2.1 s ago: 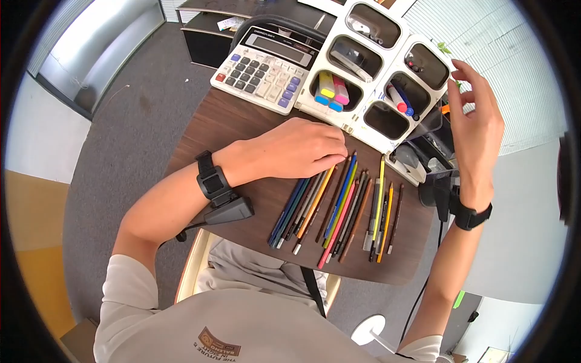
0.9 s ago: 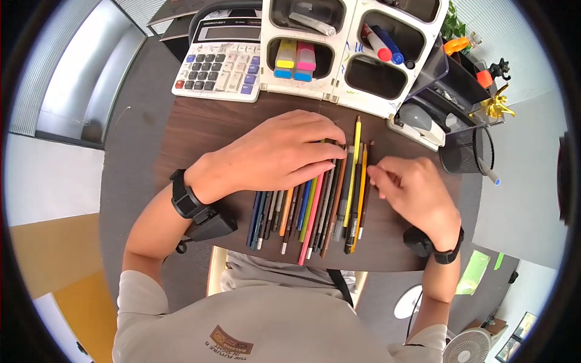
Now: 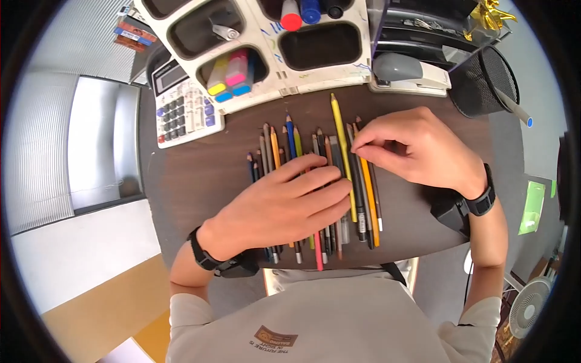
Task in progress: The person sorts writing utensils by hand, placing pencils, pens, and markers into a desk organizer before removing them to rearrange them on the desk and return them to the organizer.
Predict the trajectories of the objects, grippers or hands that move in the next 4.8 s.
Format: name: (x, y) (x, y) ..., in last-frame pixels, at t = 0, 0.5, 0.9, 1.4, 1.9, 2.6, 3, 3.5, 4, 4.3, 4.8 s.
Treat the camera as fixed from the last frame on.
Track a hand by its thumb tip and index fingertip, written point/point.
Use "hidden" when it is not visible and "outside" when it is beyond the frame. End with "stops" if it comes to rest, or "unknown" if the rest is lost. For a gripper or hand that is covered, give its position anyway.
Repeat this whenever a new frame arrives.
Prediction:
gray pen with translucent cap: (340, 191) (332, 206) (328, 193) (314, 159) (306, 158) (206, 99) (218, 55) (220, 36) (212, 42) (207, 45) (201, 51)
left hand: (321, 209)/(340, 200) (323, 214)/(341, 205) (313, 201)/(328, 191) (302, 173)/(300, 153) (312, 193)/(320, 152) (227, 165)/(205, 90) (179, 108)/(181, 67) (218, 78)/(213, 39) (215, 54)/(218, 32) (218, 59)/(225, 25) (195, 68)/(199, 48)
right hand: (365, 153)/(362, 146) (366, 154)/(363, 145) (365, 157)/(361, 146) (370, 168)/(340, 152) (361, 206)/(343, 191) (361, 226)/(340, 208) (362, 214)/(347, 202) (363, 218)/(352, 203) (376, 163)/(367, 150) (373, 148)/(365, 145) (377, 150)/(364, 140)

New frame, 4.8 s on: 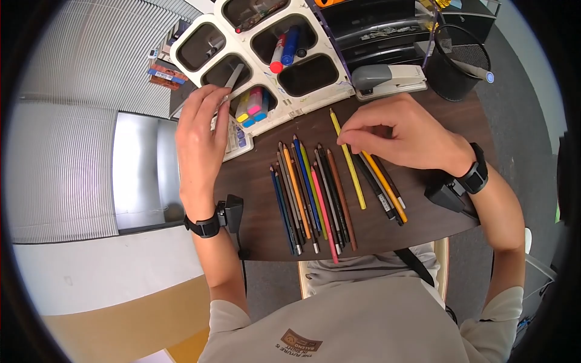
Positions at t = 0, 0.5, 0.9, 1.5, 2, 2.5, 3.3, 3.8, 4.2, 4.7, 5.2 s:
black pen with barcode label: (375, 186) (375, 186) (369, 177) (223, 95) (233, 80) (233, 80) hidden hidden hidden hidden hidden
dark brown pencil with white end: (386, 175) (386, 175) (386, 175) (386, 175) (386, 175) (386, 175) (386, 175) (362, 140) (372, 127) (349, 161) (301, 167)
left hand: (224, 105)/(224, 91) (315, 187)/(326, 170) (366, 222)/(379, 208) (214, 123)/(204, 109) (227, 137)/(229, 118) (293, 179)/(290, 175) (315, 198)/(302, 194) (311, 193)/(302, 190) (307, 182)/(297, 183) (308, 184)/(314, 143) (293, 165)/(286, 122)
right hand: (350, 141)/(343, 137) (350, 121)/(344, 121) (350, 120)/(347, 121) (354, 120)/(346, 121) (352, 123)/(349, 125) (366, 130)/(377, 127) (367, 167)/(386, 164) (383, 154)/(388, 143) (396, 141)/(404, 139) (358, 172)/(362, 166) (352, 226)/(333, 199)

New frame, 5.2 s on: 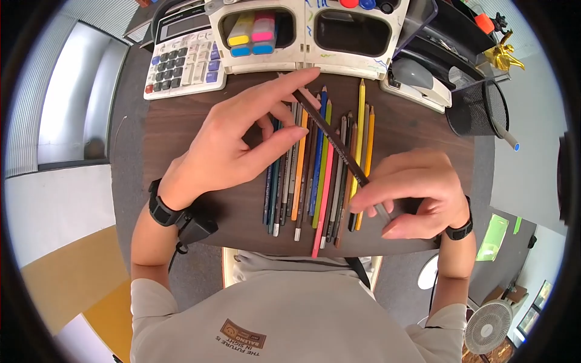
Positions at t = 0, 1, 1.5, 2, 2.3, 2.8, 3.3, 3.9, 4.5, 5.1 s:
dark brown pencil with white end: (336, 145) (378, 67) (370, 52) stops
golden orange pencil: (367, 167) (367, 167) (367, 167) (367, 167) (367, 167) (366, 168) (376, 164) (389, 137) (375, 143) (350, 179)
left hand: (287, 131)/(309, 72) (291, 132)/(317, 101) (290, 131)/(318, 103) (290, 131)/(317, 105) (289, 131)/(316, 105) (289, 130)/(314, 111) (288, 130)/(310, 117) (289, 133)/(307, 123) (290, 133)/(312, 117) (302, 171)/(326, 145)
right hand: (372, 240)/(355, 200) (390, 124)/(379, 99) (385, 125)/(373, 77) (385, 126)/(370, 82) (371, 157)/(371, 156) (375, 161)/(395, 156) (380, 159)/(395, 142) (396, 143)/(394, 124) (381, 155)/(382, 142) (358, 191)/(352, 172)

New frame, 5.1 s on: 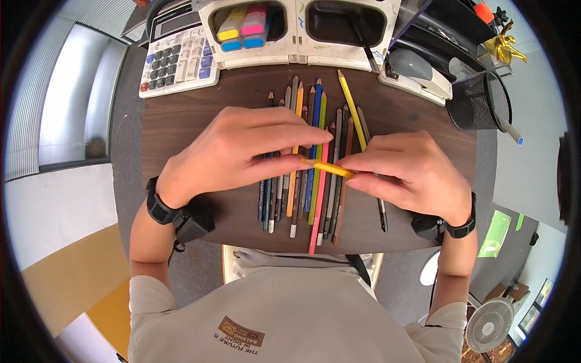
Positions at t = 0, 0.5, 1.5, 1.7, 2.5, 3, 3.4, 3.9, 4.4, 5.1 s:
dark brown pencil with white end: (366, 46) (366, 46) (366, 46) (366, 46) (366, 46) (331, 41) (322, 38) (331, 42) stops
golden orange pencil: (348, 174) (348, 167) (411, 90) (400, 80) (366, 48) (361, 49) (355, 46) (346, 45) stops
left hand: (296, 167)/(321, 139) (286, 131)/(297, 119) (272, 103)/(290, 65) (272, 103)/(290, 71) (267, 105)/(289, 80) (297, 156)/(322, 98) (295, 151)/(312, 79) (300, 162)/(319, 76) (302, 175)/(328, 86) (283, 118)/(304, 84)
right hand: (354, 187)/(348, 167) (363, 200)/(347, 176) (433, 196)/(417, 167) (406, 142)/(396, 122) (385, 129)/(373, 82) (390, 117)/(382, 63) (382, 125)/(371, 66) (380, 130)/(368, 64) (368, 150)/(355, 72) (373, 150)/(365, 123)

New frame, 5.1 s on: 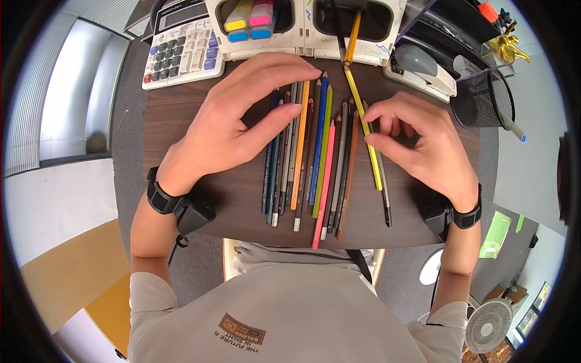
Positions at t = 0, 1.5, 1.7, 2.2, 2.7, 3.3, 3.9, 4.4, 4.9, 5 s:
dark brown pencil with white end: (340, 36) (340, 36) (340, 36) (340, 36) (340, 36) (340, 36) (340, 36) (340, 36) (328, 32) (329, 32)
golden orange pencil: (353, 38) (353, 38) (353, 38) (353, 38) (353, 38) (353, 38) (331, 32) stops
gray pencil with black end: (380, 164) hidden (352, 182) (394, 118) (440, 75) (376, 51) (369, 40) (357, 50) (355, 40) (355, 42)
left hand: (289, 109)/(312, 75) (330, 186)/(347, 170) (327, 188)/(339, 173) (277, 91)/(289, 76) (283, 91)/(302, 53) (310, 143)/(327, 61) (309, 141)/(322, 50) (307, 139)/(325, 74) (305, 139)/(317, 45) (305, 140)/(317, 44)
right hand: (379, 144)/(370, 116) (357, 186)/(353, 164) (355, 195)/(347, 167) (516, 181)/(430, 153) (515, 175)/(451, 115) (414, 99)/(389, 70) (396, 96)/(385, 61) (382, 117)/(366, 76) (383, 121)/(375, 61) (383, 124)/(372, 63)

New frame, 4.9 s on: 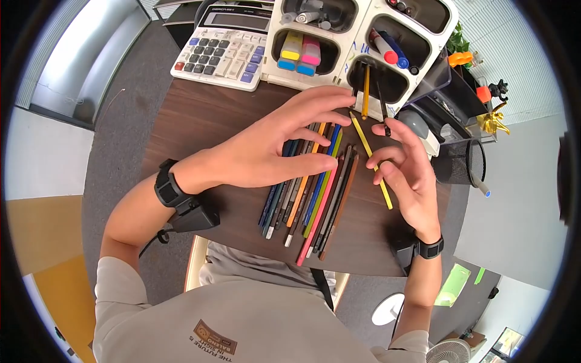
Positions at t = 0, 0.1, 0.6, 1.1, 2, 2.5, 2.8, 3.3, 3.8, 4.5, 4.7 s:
gray pencil with black end: (382, 103) (382, 105) (377, 101) (371, 99) stops
lemon yellow pencil: (372, 160) (372, 160) (372, 160) (372, 160) (349, 160) (353, 186) (368, 156) (405, 140) (398, 121) (375, 98) (375, 98)
left hand: (324, 167)/(354, 99) (323, 168)/(354, 98) (326, 164)/(353, 95) (324, 154)/(351, 100) (321, 144)/(341, 111) (322, 167)/(333, 158) (319, 131)/(328, 121) (320, 117)/(335, 94) (320, 122)/(337, 104) (320, 123)/(336, 111) (321, 122)/(335, 112)
right hand: (380, 167)/(386, 120) (380, 169)/(384, 122) (379, 170)/(384, 118) (378, 162)/(376, 140) (365, 186)/(362, 171) (358, 206)/(352, 180) (438, 222)/(386, 191) (446, 223)/(409, 194) (401, 173)/(397, 136) (356, 206)/(342, 178) (346, 223)/(337, 202)

